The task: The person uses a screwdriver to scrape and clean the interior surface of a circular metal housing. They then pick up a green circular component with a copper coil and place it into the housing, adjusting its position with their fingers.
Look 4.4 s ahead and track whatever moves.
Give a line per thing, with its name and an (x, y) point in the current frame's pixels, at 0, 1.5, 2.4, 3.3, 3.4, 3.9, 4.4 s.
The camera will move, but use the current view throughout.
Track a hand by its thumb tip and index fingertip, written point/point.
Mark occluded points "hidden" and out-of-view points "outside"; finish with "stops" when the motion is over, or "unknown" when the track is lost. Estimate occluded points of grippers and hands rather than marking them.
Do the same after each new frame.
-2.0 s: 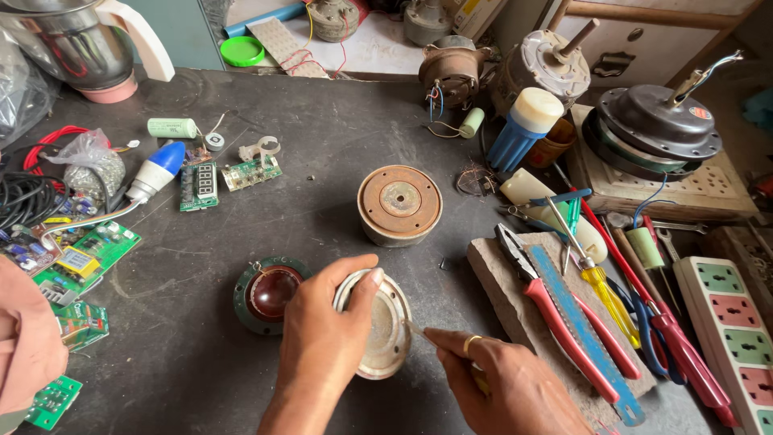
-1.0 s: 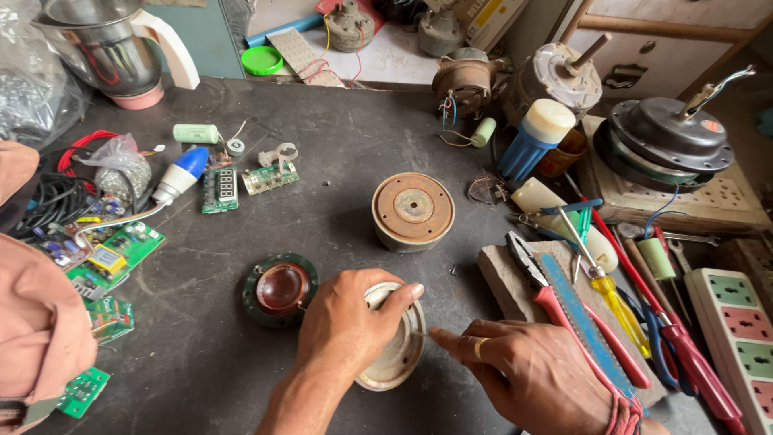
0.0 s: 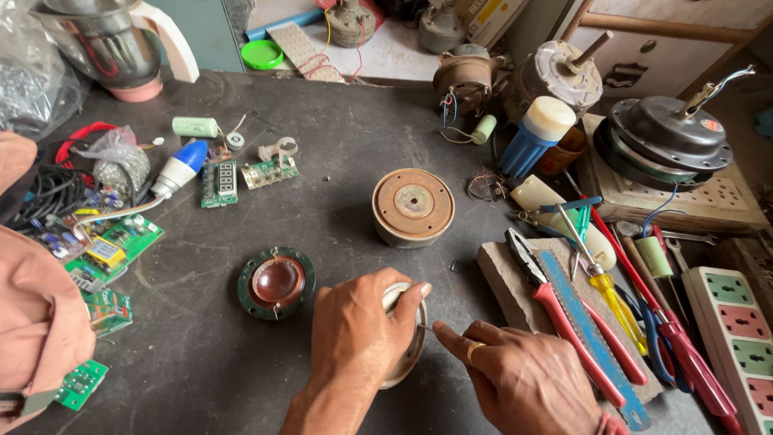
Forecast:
circular whitish metal housing: (400, 335) (403, 339) (404, 333) (407, 334) (404, 335) (418, 287) (406, 348)
small yellow-handled screwdriver: (429, 329) (426, 338) (426, 328) (481, 322) (488, 322) (520, 318) (487, 346)
left hand: (422, 290)/(406, 287) (410, 289)/(397, 291) (409, 277)/(394, 287) (414, 280)/(396, 287) (411, 281)/(394, 289) (433, 284)/(418, 288) (416, 289)/(397, 285)
right hand: (467, 357)/(434, 328) (449, 353)/(429, 352) (452, 367)/(432, 329) (454, 370)/(444, 357) (482, 359)/(460, 335) (504, 324)/(495, 298) (463, 335)/(459, 318)

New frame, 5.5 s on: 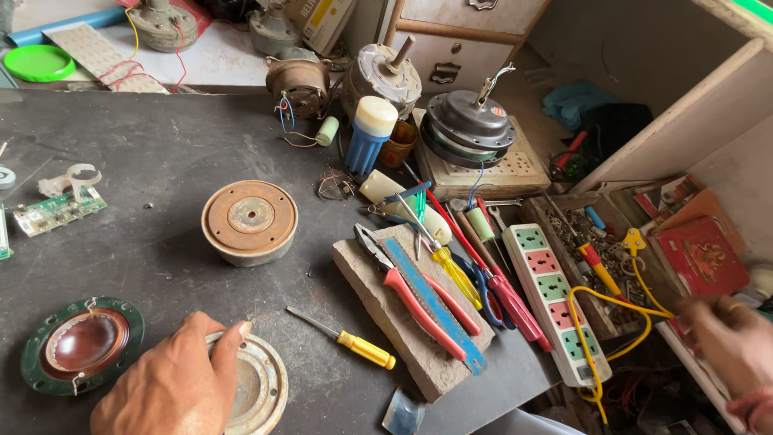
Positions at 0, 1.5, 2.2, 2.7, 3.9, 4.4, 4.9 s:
yellow plug with cord: (634, 243) (544, 403) (557, 396) (566, 391) (550, 267) stops
right hand: (691, 295)/(682, 302) (615, 398)/(631, 397) (600, 407)/(614, 409) (612, 388)/(623, 389) (572, 268)/(569, 257) (573, 287)/(557, 254) (561, 281)/(547, 257)

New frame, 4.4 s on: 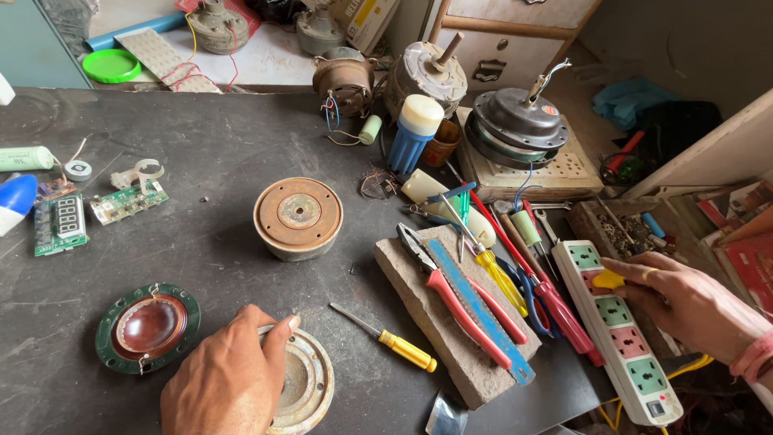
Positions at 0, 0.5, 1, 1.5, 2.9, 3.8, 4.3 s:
circular whitish metal housing: (296, 381) (298, 379) (295, 372) (291, 373) (265, 361) (272, 346) (276, 341)
small yellow-handled screwdriver: (386, 338) (386, 338) (386, 338) (386, 338) (404, 348) (366, 380) (319, 358)
yellow plug with cord: (608, 280) (606, 282) (603, 282) (590, 279) (568, 288) stops
left hand: (288, 325)/(262, 334) (289, 324)/(265, 332) (286, 314)/(263, 323) (281, 316)/(256, 331) (276, 302)/(240, 310) (276, 302)/(287, 279) (271, 290)/(266, 275)
right hand: (631, 301)/(612, 264) (617, 293)/(601, 266) (616, 295)/(602, 268) (600, 292)/(582, 266) (367, 342)/(368, 323) (328, 374)/(319, 340) (334, 388)/(324, 360)

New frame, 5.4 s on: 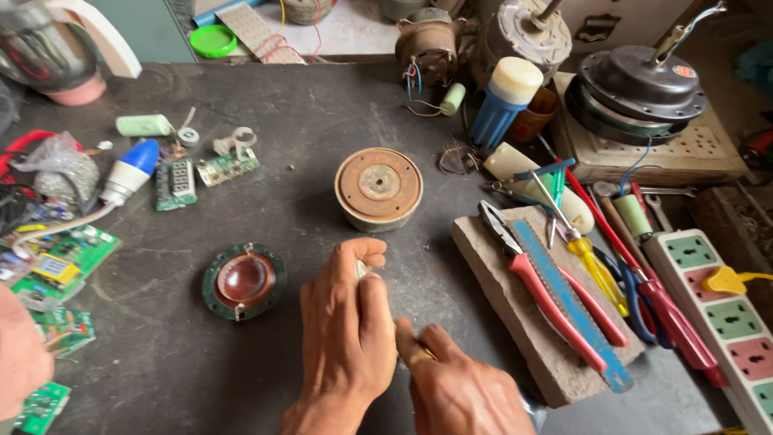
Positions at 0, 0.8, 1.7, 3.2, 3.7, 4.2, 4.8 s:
circular whitish metal housing: (366, 275) (373, 314) (370, 312) hidden (356, 276) (348, 276) hidden
small yellow-handled screwdriver: (425, 353) (422, 349) (394, 333) hidden hidden hidden hidden
left hand: (370, 277)/(379, 253) (338, 260)/(363, 251) (354, 264)/(369, 245) (375, 253)/(366, 278) (377, 246)/(378, 264) (364, 242)/(388, 255) (353, 245)/(394, 263)
right hand: (418, 364)/(400, 343) (419, 356)/(396, 322) (423, 347)/(421, 347) (410, 340)/(393, 316) (402, 345)/(386, 324) (400, 340)/(390, 328) (406, 357)/(385, 341)

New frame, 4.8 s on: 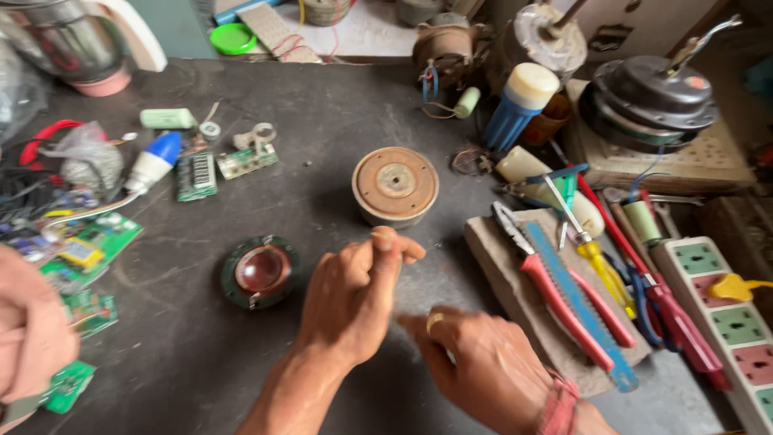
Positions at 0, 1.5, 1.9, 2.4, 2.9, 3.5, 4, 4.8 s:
circular whitish metal housing: hidden (395, 270) (386, 266) (393, 268) (398, 266) (394, 264) (391, 262) (375, 250)
left hand: (385, 229)/(415, 252) (376, 215)/(421, 252) (362, 210)/(410, 242) (384, 217)/(415, 252) (382, 213)/(419, 252) (377, 225)/(416, 249) (378, 215)/(408, 250) (401, 206)/(384, 286)
right hand: (423, 343)/(402, 327) (414, 332)/(406, 322) (420, 326)/(397, 295) (427, 325)/(401, 303) (416, 349)/(394, 324) (410, 345)/(392, 325) (404, 349)/(381, 327) (420, 326)/(403, 311)

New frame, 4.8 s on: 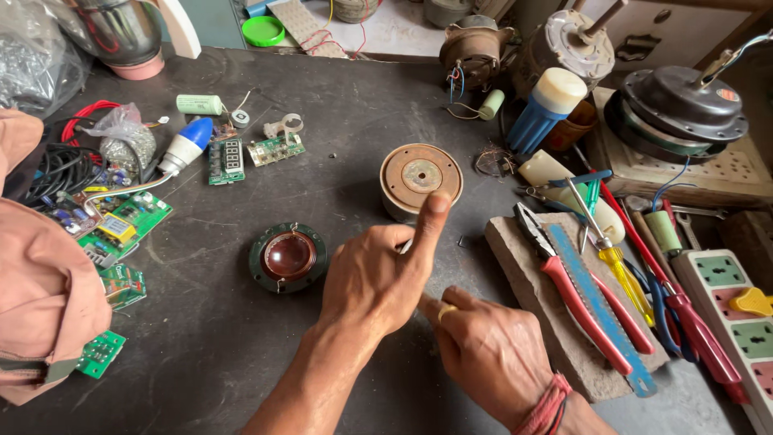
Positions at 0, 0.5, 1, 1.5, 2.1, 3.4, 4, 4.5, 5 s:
circular whitish metal housing: (405, 247) (404, 239) (405, 254) (415, 260) hidden (419, 251) (413, 245) (418, 253) hidden
left hand: (436, 204)/(410, 284) (435, 200)/(403, 282) (441, 215)/(411, 282) (402, 201)/(435, 246) (420, 196)/(413, 261) (463, 225)/(419, 260) (442, 207)/(424, 253) (454, 226)/(426, 265) (428, 211)/(429, 250)
right hand: (443, 325)/(426, 310) (440, 323)/(422, 310) (439, 340)/(421, 326) (472, 314)/(453, 285) (446, 316)/(416, 285) (443, 325)/(431, 317) (436, 337)/(411, 313) (420, 346)/(421, 343) (415, 353)/(402, 343)

